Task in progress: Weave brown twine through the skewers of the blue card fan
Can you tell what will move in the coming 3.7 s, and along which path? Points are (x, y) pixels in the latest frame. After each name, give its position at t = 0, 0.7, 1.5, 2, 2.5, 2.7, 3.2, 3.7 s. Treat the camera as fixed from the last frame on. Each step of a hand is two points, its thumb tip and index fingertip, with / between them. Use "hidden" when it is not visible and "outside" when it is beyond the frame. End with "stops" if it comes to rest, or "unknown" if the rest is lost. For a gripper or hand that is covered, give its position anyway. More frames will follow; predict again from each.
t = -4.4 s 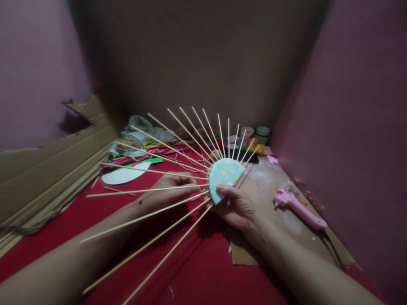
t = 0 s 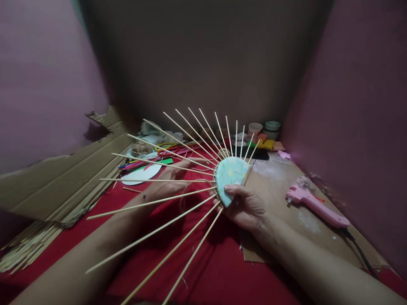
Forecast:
blue card fan with wooden skewers: (230, 177) (231, 179) (230, 187) (231, 184) (230, 184) (232, 183) (237, 180) (233, 183)
right hand: (225, 191)/(221, 174) (227, 179)/(224, 176) (226, 194)/(221, 184) (225, 193)/(222, 180) (226, 192)/(223, 180) (226, 191)/(225, 178) (228, 184)/(232, 177) (228, 188)/(227, 179)

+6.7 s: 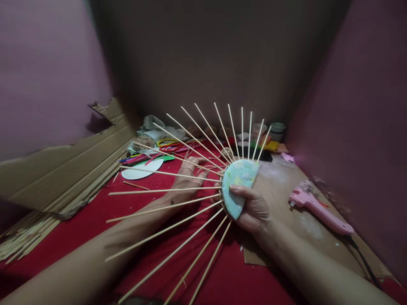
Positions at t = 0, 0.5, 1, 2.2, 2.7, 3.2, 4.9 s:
brown twine strand: (195, 159) (202, 163) (203, 162) (190, 160) (189, 164) (189, 171) (189, 158)
left hand: (208, 172)/(209, 164) (204, 174)/(209, 164) (205, 169)/(208, 153) (214, 181)/(215, 183) (214, 177)/(213, 181) (198, 175)/(196, 176) (181, 163)/(178, 164)
right hand: (230, 190)/(229, 177) (232, 184)/(235, 177) (232, 185)/(232, 178) (237, 176)/(227, 174) (230, 185)/(227, 178) stops

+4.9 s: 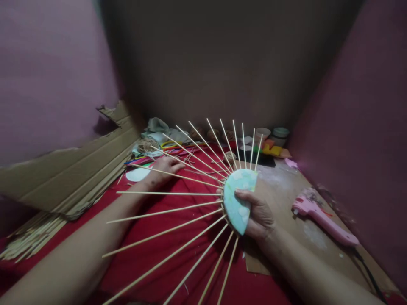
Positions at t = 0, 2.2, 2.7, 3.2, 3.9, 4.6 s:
blue card fan with wooden skewers: (238, 196) (231, 201) (233, 203) (235, 201) (236, 202) (232, 206)
brown twine strand: (193, 162) hidden hidden (201, 172) (195, 166) (189, 160)
right hand: (235, 194)/(232, 188) (228, 199)/(223, 188) (231, 203)/(228, 195) (233, 200)/(230, 192) (233, 202)/(230, 193) (229, 203)/(224, 196)

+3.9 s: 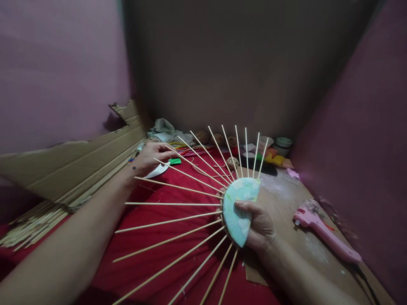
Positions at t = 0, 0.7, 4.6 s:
blue card fan with wooden skewers: (238, 207) (235, 211) (254, 169)
brown twine strand: (198, 169) (193, 161) (201, 162)
left hand: (179, 154)/(178, 155) (174, 142)/(171, 143) (229, 191)/(227, 169)
right hand: (235, 207)/(233, 197) (231, 208)/(227, 200) (258, 157)/(254, 158)

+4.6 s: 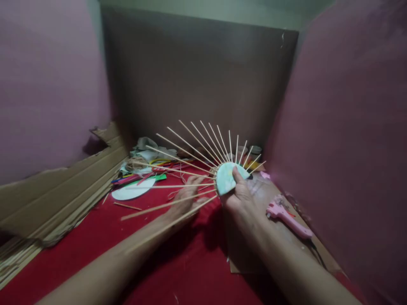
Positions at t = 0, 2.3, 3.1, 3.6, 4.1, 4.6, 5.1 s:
blue card fan with wooden skewers: (230, 176) (185, 182) (180, 178) (173, 174) (169, 171) stops
brown twine strand: (184, 175) (211, 186) (207, 185) (206, 184) (206, 184) (208, 182) (209, 180)
left hand: (211, 198)/(207, 179) (187, 178)/(189, 173) (181, 175)/(182, 169) (174, 173)/(177, 165) (170, 171)/(172, 161) stops
right hand: (231, 166)/(228, 167) (203, 200)/(210, 199) unknown

